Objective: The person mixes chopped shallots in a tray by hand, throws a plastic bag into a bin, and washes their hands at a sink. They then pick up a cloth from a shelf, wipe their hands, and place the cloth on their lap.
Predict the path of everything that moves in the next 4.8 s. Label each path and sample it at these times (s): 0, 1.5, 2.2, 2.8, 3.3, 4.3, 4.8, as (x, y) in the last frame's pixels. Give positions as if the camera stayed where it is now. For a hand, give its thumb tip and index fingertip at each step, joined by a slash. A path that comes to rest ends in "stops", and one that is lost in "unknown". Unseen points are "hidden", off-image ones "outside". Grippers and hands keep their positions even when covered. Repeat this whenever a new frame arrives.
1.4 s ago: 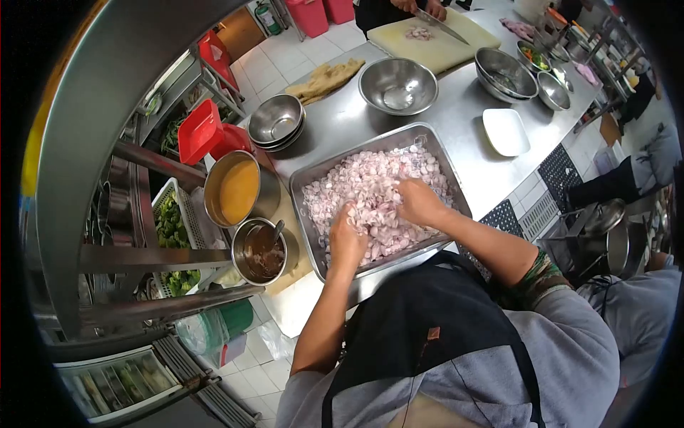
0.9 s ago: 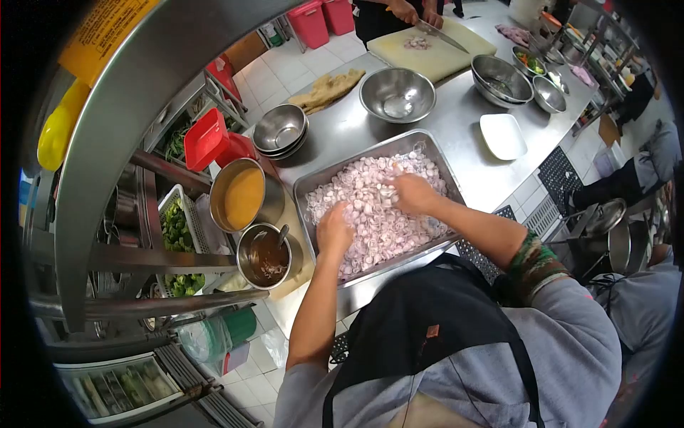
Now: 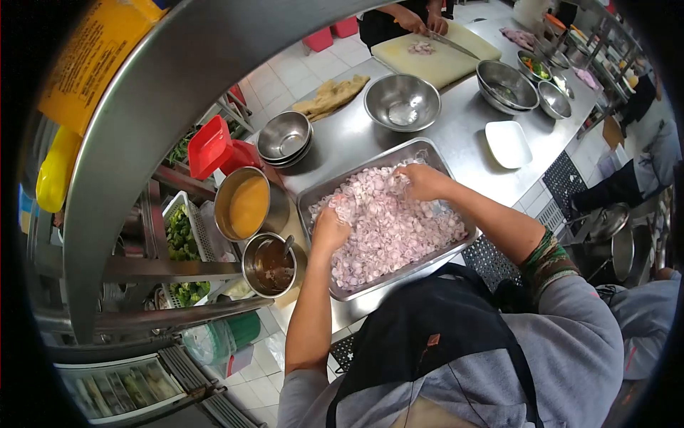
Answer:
pile of chopped shallots: (383, 225) (384, 234) (388, 227) (396, 196) (402, 188) stops
left hand: (346, 218)/(341, 201) (369, 217)/(368, 194) (359, 231)/(356, 215) (371, 191)/(359, 160) (353, 186)/(342, 168) (351, 191)/(345, 172) (352, 192)/(346, 172)
right hand: (405, 193)/(395, 176) (393, 219)/(391, 199) (406, 219)/(393, 199) (417, 171)/(404, 153) (444, 172)/(438, 162) (442, 180)/(439, 169) (441, 179)/(438, 169)

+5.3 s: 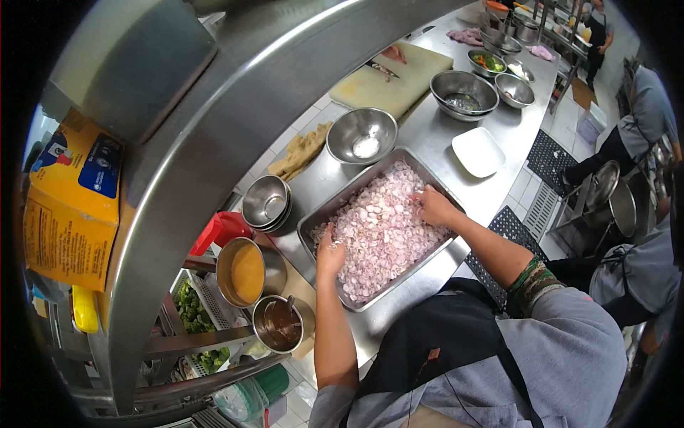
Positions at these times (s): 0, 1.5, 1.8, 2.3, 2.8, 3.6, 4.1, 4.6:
pile of chopped shallots: (382, 230) (382, 231) (382, 231) (381, 231) (382, 231) (377, 250) stops
left hand: (339, 243)/(330, 225) (337, 244)/(331, 224) (338, 244)/(331, 223) (339, 244)/(330, 224) (338, 239)/(329, 225) (377, 289)/(349, 257) (381, 305)/(349, 275) (372, 289)/(345, 264)
right hand: (419, 208)/(413, 200) (418, 209)/(413, 199) (419, 209)/(414, 202) (418, 209)/(414, 200) (415, 216)/(412, 200) (407, 263)/(389, 235) (424, 251)/(405, 229) (401, 256)/(389, 234)

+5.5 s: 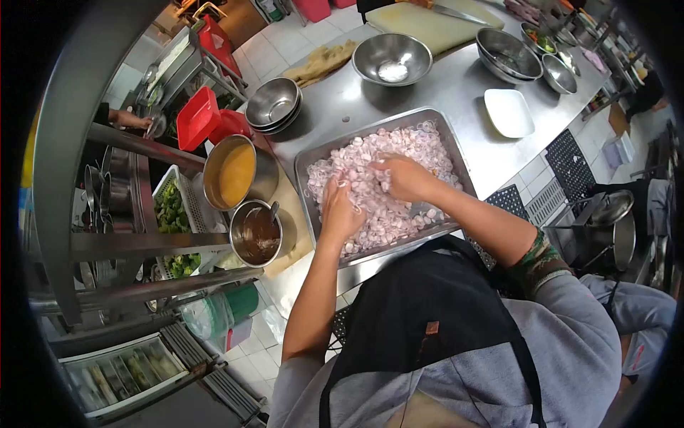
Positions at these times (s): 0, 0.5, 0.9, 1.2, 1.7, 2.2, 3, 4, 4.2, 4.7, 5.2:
pile of chopped shallots: (379, 184) (384, 190) (380, 190) (379, 187) (383, 183) (383, 191) (381, 182) (387, 187) (393, 189) (386, 190) (386, 184)
left hand: (360, 208)/(345, 179) (349, 203)/(347, 180) (361, 195)/(354, 171) (358, 183)/(357, 146) (352, 192)/(334, 164) (352, 175)/(348, 164) (377, 193)/(363, 176) (359, 178)/(365, 164) (371, 162)/(368, 137) (370, 176)/(371, 168) (375, 209)/(371, 179)
right hand: (389, 189)/(370, 164) (417, 172)/(401, 150) (389, 190)/(385, 156) (378, 179)/(365, 149) (405, 156)/(399, 137) (395, 161)/(386, 147) (390, 195)/(391, 167) (414, 160)/(401, 138) (418, 145)/(411, 132) (407, 172)/(401, 150) (418, 185)/(404, 169)

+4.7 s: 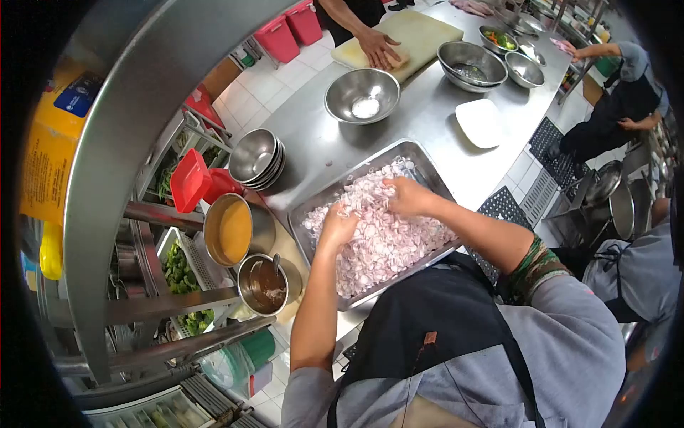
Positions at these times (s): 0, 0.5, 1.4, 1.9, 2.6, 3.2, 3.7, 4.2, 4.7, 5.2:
single shallot slice: (329, 164) (329, 164) (329, 164) (326, 166) (323, 170) (324, 167) (325, 165) (356, 183) hidden hidden
left hand: (359, 216)/(359, 208) (368, 247)/(359, 220) (362, 210)/(361, 194) (354, 202)/(352, 190) (359, 211)/(354, 203) (350, 223)/(343, 217) (346, 239)/(331, 231) (366, 246)/(333, 230) (370, 280)/(338, 254) (360, 266)/(340, 242)
right hand: (393, 207)/(383, 186) (404, 218)/(388, 205) (406, 225)/(400, 218) (371, 181)/(364, 179) (330, 166)/(328, 167) (335, 159)/(331, 158) (335, 163)/(333, 164) (367, 189)/(364, 181) (403, 206)/(379, 189) (403, 235)/(376, 203)

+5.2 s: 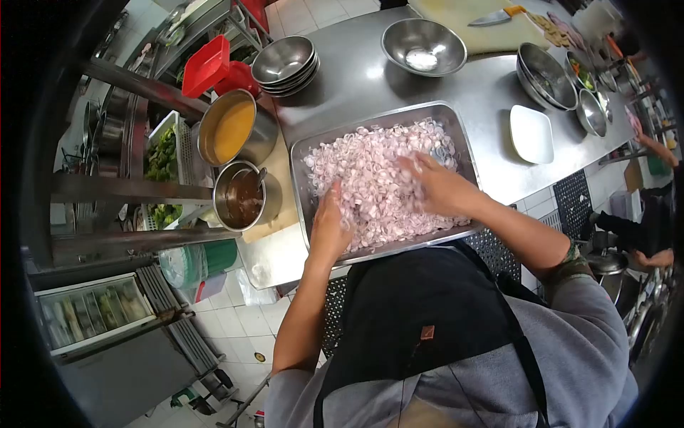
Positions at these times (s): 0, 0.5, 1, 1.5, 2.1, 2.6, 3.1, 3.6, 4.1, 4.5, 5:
left hand: (350, 216)/(339, 182) (352, 210)/(358, 189) (366, 196)/(365, 172) (356, 231)/(336, 192) (347, 211)/(348, 183) (347, 188)/(354, 175) (344, 215)/(345, 198) (327, 195)/(322, 192) (350, 163)/(352, 160) (358, 173)/(360, 166) (359, 165)/(372, 152)
right hand: (409, 204)/(396, 157) (427, 177)/(405, 159) (426, 207)/(417, 171) (424, 200)/(415, 154) (432, 192)/(412, 172) (429, 160)/(421, 152) (420, 166)/(411, 155) (383, 234)/(383, 230) (434, 148)/(428, 142) (358, 172)/(364, 145) (379, 146)/(384, 141)

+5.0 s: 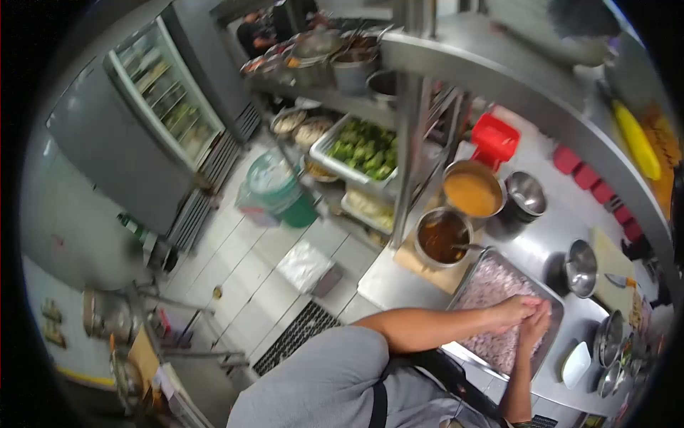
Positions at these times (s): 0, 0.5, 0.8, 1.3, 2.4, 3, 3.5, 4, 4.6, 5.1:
left hand: (538, 308)/(545, 307) (403, 282)/(406, 277) (190, 287)/(191, 286) (163, 317)/(165, 319) (121, 220)/(121, 222) (145, 151)/(144, 153) (172, 123)/(172, 124) (195, 91)/(196, 92) (224, 61)/(224, 61) (263, 33)/(264, 33)
right hand: (541, 305)/(540, 304) (507, 294)/(514, 287) (296, 273)/(300, 269) (280, 266)/(290, 264) (235, 178)/(241, 172) (245, 180)/(248, 184) (229, 172)/(229, 177) (229, 189)/(227, 190) (257, 117)/(256, 119) (252, 118)/(250, 119)

